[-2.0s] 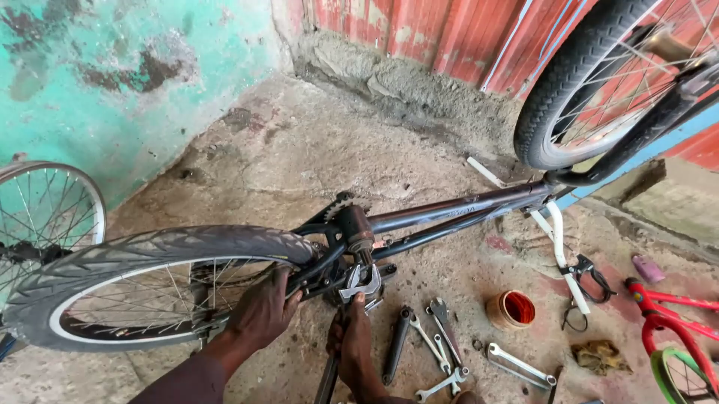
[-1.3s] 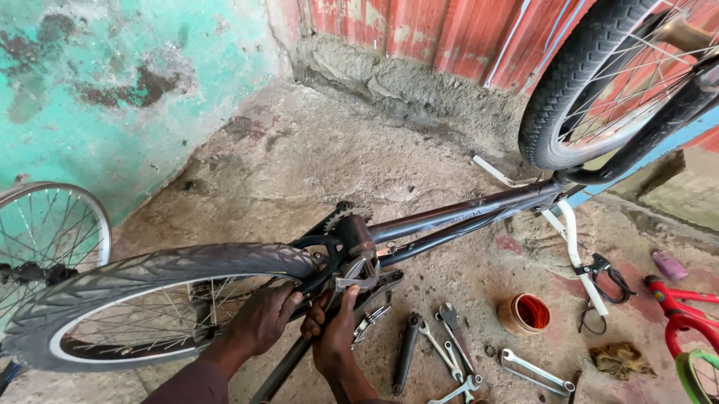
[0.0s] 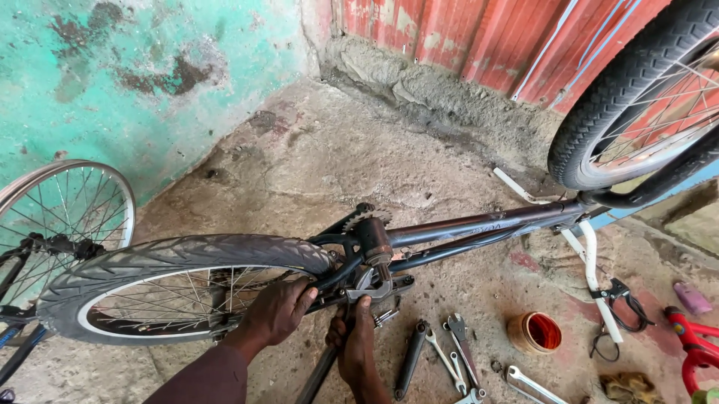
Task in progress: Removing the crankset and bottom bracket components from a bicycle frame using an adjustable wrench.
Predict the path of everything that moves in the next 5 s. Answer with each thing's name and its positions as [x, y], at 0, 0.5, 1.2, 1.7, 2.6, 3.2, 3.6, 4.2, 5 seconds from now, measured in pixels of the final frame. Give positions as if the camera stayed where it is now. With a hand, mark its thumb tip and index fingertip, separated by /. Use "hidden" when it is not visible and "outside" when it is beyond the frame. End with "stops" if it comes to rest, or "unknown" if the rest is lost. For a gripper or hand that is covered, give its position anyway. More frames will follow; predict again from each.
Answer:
large adjustable wrench: [340, 337] [331, 333] [341, 338] [338, 343] [342, 341] [324, 341] [334, 345] [346, 353] [358, 360]
right hand: [373, 298]/[340, 314] [379, 294]/[340, 308] [364, 307]/[339, 312] [359, 309]/[329, 313] [369, 304]/[338, 322] [378, 297]/[337, 311] [367, 316]/[334, 327] [367, 313]/[352, 344] [394, 321]/[363, 336]

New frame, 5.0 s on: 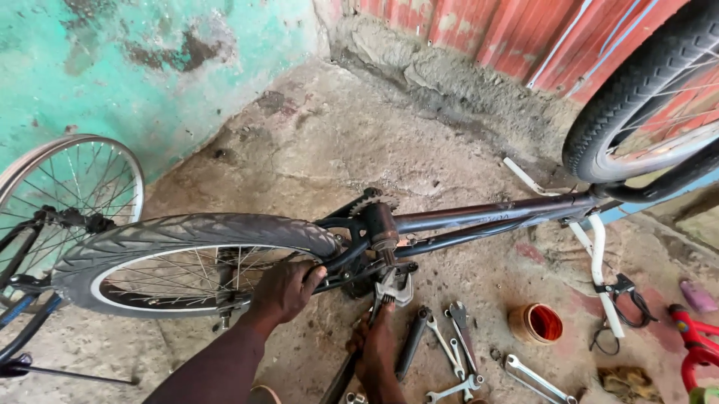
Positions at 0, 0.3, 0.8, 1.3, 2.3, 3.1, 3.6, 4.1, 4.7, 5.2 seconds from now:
large adjustable wrench: [361, 342] [341, 328] [330, 318] [343, 335] [357, 333] [321, 302] [333, 297] [342, 292] [361, 293] [346, 292]
left hand: [321, 269]/[312, 277] [321, 271]/[311, 279] [319, 270]/[313, 273] [321, 268]/[314, 267] [322, 269]/[317, 273] [322, 267]/[315, 280] [321, 266]/[312, 280] [321, 267]/[315, 275] [358, 140]/[365, 142] [355, 182]/[341, 192]
right hand: [397, 306]/[366, 319] [379, 294]/[343, 304] [382, 286]/[338, 294] [372, 301]/[342, 317] [377, 323]/[346, 341] [357, 288]/[318, 300] [366, 284]/[330, 297] [371, 282]/[334, 297] [379, 282]/[349, 293] [369, 282]/[336, 292]

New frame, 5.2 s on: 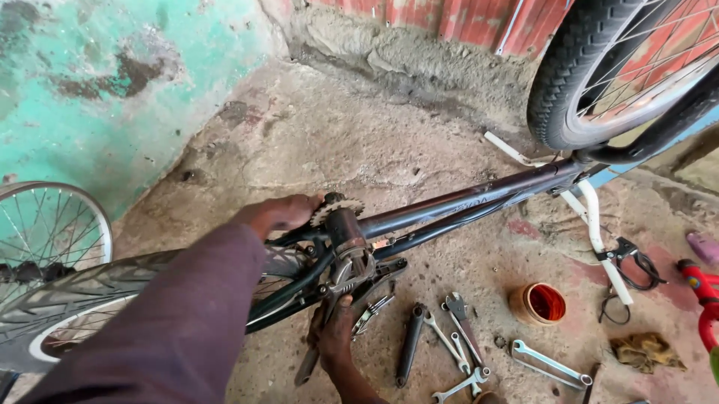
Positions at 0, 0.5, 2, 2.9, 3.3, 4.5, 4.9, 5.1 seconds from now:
large adjustable wrench: [330, 311] [281, 338] [359, 298] [360, 291] [361, 291] [397, 286] [434, 256] [425, 245]
bottom bracket lock nut: [352, 248] [344, 255] [360, 253] [363, 255] [362, 255] [371, 255] stops
left hand: [319, 193]/[310, 204] [294, 255]/[297, 242] [290, 250]/[290, 237] [294, 255]/[291, 244] [291, 256]/[290, 242] [295, 246]/[294, 241] [297, 238]/[296, 240] [297, 240]/[296, 238]
right hand: [353, 297]/[320, 313] [329, 315]/[278, 339] [369, 294]/[353, 319] [369, 291]/[349, 313] [369, 289]/[355, 317] [393, 284]/[397, 297] [421, 257]/[440, 251] [425, 248]/[449, 236]

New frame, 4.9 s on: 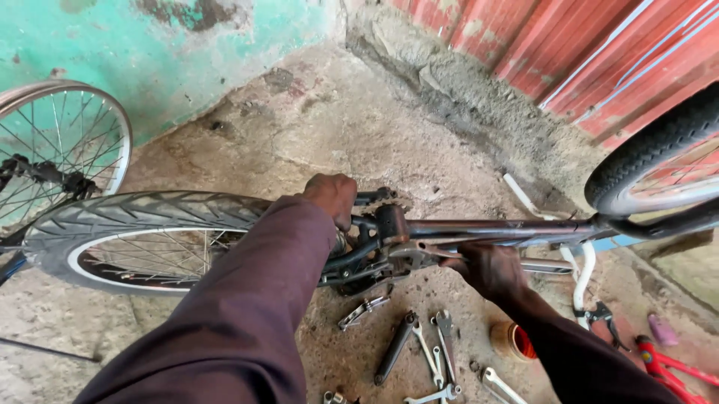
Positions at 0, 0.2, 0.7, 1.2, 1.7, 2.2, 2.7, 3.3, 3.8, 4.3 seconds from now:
large adjustable wrench: [472, 260] [477, 248] [477, 246] [435, 274] [349, 301] [365, 339] [354, 355] stops
left hand: [341, 208]/[338, 209] [340, 210]/[338, 208] [343, 210]/[337, 208] [342, 215]/[343, 212] [342, 227]/[343, 215] [342, 224]/[344, 211] [340, 225]/[341, 213] [341, 215]/[343, 211] [342, 226]/[342, 212] [329, 212]/[336, 213]
right hand: [448, 260]/[465, 259] [461, 252]/[483, 247] [452, 255]/[476, 248] [422, 275]/[427, 285] [374, 293]/[337, 306] [373, 341]/[349, 368] [373, 260]/[406, 250] [408, 247]/[380, 265] [419, 251]/[379, 266] [391, 250]/[402, 253]

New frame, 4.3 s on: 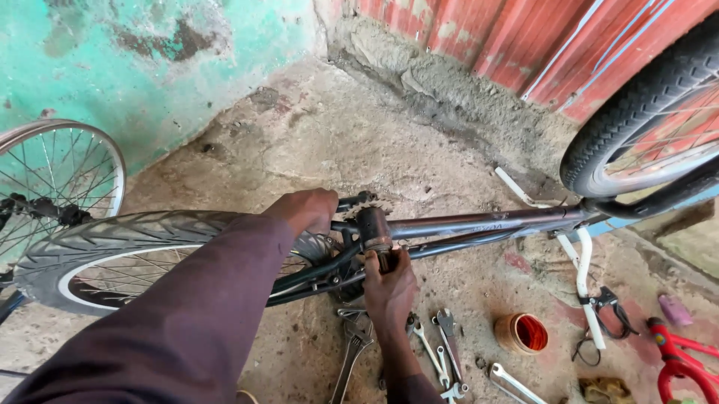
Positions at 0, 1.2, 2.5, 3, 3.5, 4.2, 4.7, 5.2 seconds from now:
left hand: [311, 224]/[319, 225] [323, 207]/[325, 214] [328, 204]/[325, 210] [327, 206]/[330, 213] [328, 203]/[327, 210] [328, 211]/[330, 217] [310, 196]/[313, 201] [311, 198]/[313, 203]
right hand: [373, 256]/[384, 258] [369, 251]/[382, 257] [386, 256]/[368, 274] [371, 257]/[392, 257] [395, 267]/[391, 264] [375, 252]/[397, 249] stops

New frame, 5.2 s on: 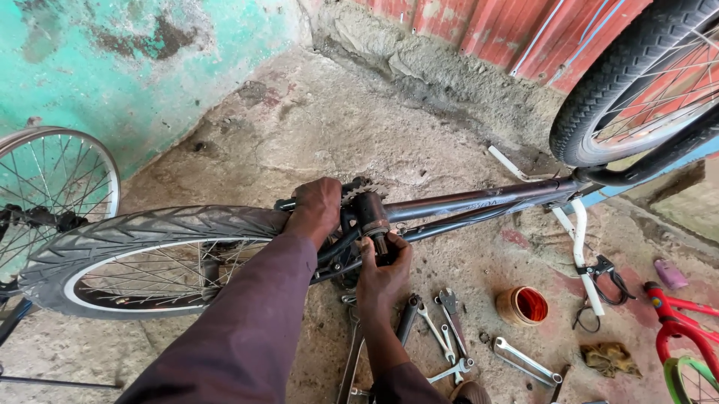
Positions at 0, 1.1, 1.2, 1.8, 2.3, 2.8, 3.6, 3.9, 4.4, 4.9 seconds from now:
dark flat spanner: [453, 316] [453, 316] [453, 316] [453, 316] [453, 316] [454, 308] [415, 327] [407, 315] [364, 278] [365, 274]
left hand: [304, 191]/[306, 197] [323, 198]/[326, 205] [325, 195]/[330, 204] [320, 204]/[323, 205] [323, 203]/[323, 203] [321, 204]/[323, 206] [324, 203]/[325, 207] [325, 195]/[322, 195] [319, 201]/[322, 208] [320, 199]/[323, 203]
right hand: [372, 240]/[391, 238] [393, 316]/[397, 327] [386, 335]/[384, 339] [398, 310]/[397, 305] [451, 340]/[460, 339] [440, 326]/[440, 336] [414, 327]/[404, 323] [405, 303]/[403, 296] [328, 297]/[314, 295] [330, 292]/[316, 295]

